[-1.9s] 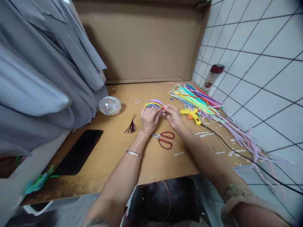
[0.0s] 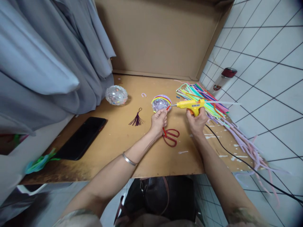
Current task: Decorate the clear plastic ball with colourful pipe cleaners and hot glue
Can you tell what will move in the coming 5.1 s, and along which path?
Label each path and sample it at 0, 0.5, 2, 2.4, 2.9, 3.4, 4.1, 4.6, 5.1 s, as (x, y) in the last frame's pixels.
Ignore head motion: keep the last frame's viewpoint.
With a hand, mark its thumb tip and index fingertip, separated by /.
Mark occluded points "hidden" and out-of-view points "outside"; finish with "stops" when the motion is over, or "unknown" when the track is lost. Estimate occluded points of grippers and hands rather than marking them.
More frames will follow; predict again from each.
red pipe cleaner: (165, 113) (165, 112) (164, 112) (165, 112) (165, 112) (164, 116) (163, 115) (171, 113) (174, 114)
yellow hot glue gun: (192, 105) (191, 105) (191, 105) (191, 105) (195, 104) (194, 110) (189, 111) (196, 113) (196, 113)
left hand: (169, 108)/(167, 112) (168, 108)/(167, 112) (167, 108)/(167, 112) (168, 109)/(167, 112) (169, 108)/(166, 113) (166, 108)/(166, 113) (166, 107)/(165, 113) (171, 115)/(170, 117) (171, 117)/(172, 120)
right hand: (189, 110)/(193, 110) (188, 111)/(192, 111) (189, 111)/(192, 110) (188, 111)/(192, 111) (190, 109)/(195, 110) (191, 113)/(196, 113) (190, 111)/(190, 111) (172, 115)/(171, 117) (174, 114)/(174, 119)

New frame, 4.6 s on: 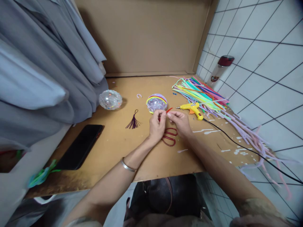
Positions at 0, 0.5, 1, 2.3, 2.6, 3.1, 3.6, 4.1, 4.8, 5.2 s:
clear ball wrapped with purple and yellow pipe cleaners: (157, 103) (157, 103) (157, 103) (159, 106) (160, 107) (157, 108) stops
red pipe cleaner: (166, 112) (169, 112) (169, 112) hidden (154, 103) (157, 106) stops
right hand: (166, 114)/(167, 115) (168, 112)/(170, 118) (169, 112)/(170, 116) (159, 113)/(162, 96) (157, 115)/(161, 97) (153, 118)/(157, 99) (153, 118)/(156, 100) (153, 118)/(156, 100) (154, 116)/(156, 100) (159, 109)/(157, 101)

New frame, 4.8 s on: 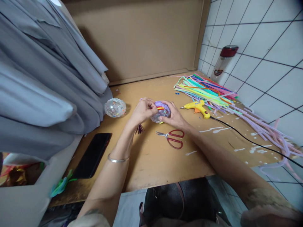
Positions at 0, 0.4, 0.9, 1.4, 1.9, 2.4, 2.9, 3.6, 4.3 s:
right hand: (159, 119)/(159, 103) (163, 111)/(160, 104) (163, 110)/(161, 104) (164, 110)/(161, 105) (165, 110)/(164, 105) (165, 110)/(166, 105) stops

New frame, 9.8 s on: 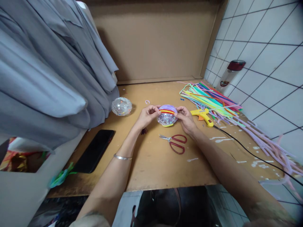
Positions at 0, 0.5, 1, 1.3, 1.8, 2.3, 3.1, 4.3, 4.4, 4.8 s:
clear ball wrapped with purple and yellow pipe cleaners: (167, 115) (167, 115) (162, 117) (164, 118) (164, 119) (163, 118) (164, 118) (161, 118) stops
left hand: (163, 113)/(158, 114) (161, 112)/(158, 114) (162, 114)/(158, 111) (165, 117)/(162, 113) (166, 116)/(164, 112) (164, 118)/(159, 110) (165, 113)/(158, 113) (166, 120)/(160, 108) (167, 121)/(160, 109) (165, 125)/(158, 108)
right hand: (174, 115)/(178, 110) (174, 113)/(178, 111) (169, 122)/(172, 114) (170, 120)/(171, 110) (168, 118)/(171, 111) (169, 119)/(167, 115) (169, 118)/(171, 106) (164, 125)/(166, 113) stops

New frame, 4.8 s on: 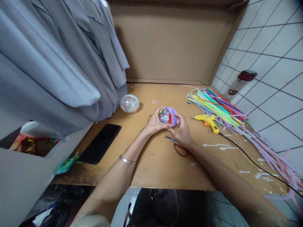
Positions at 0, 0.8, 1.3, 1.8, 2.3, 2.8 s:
right hand: (168, 128)/(172, 115) (172, 123)/(174, 119) (171, 123)/(175, 119) (172, 122)/(176, 119) (172, 121)/(178, 119) (173, 119)/(176, 119)

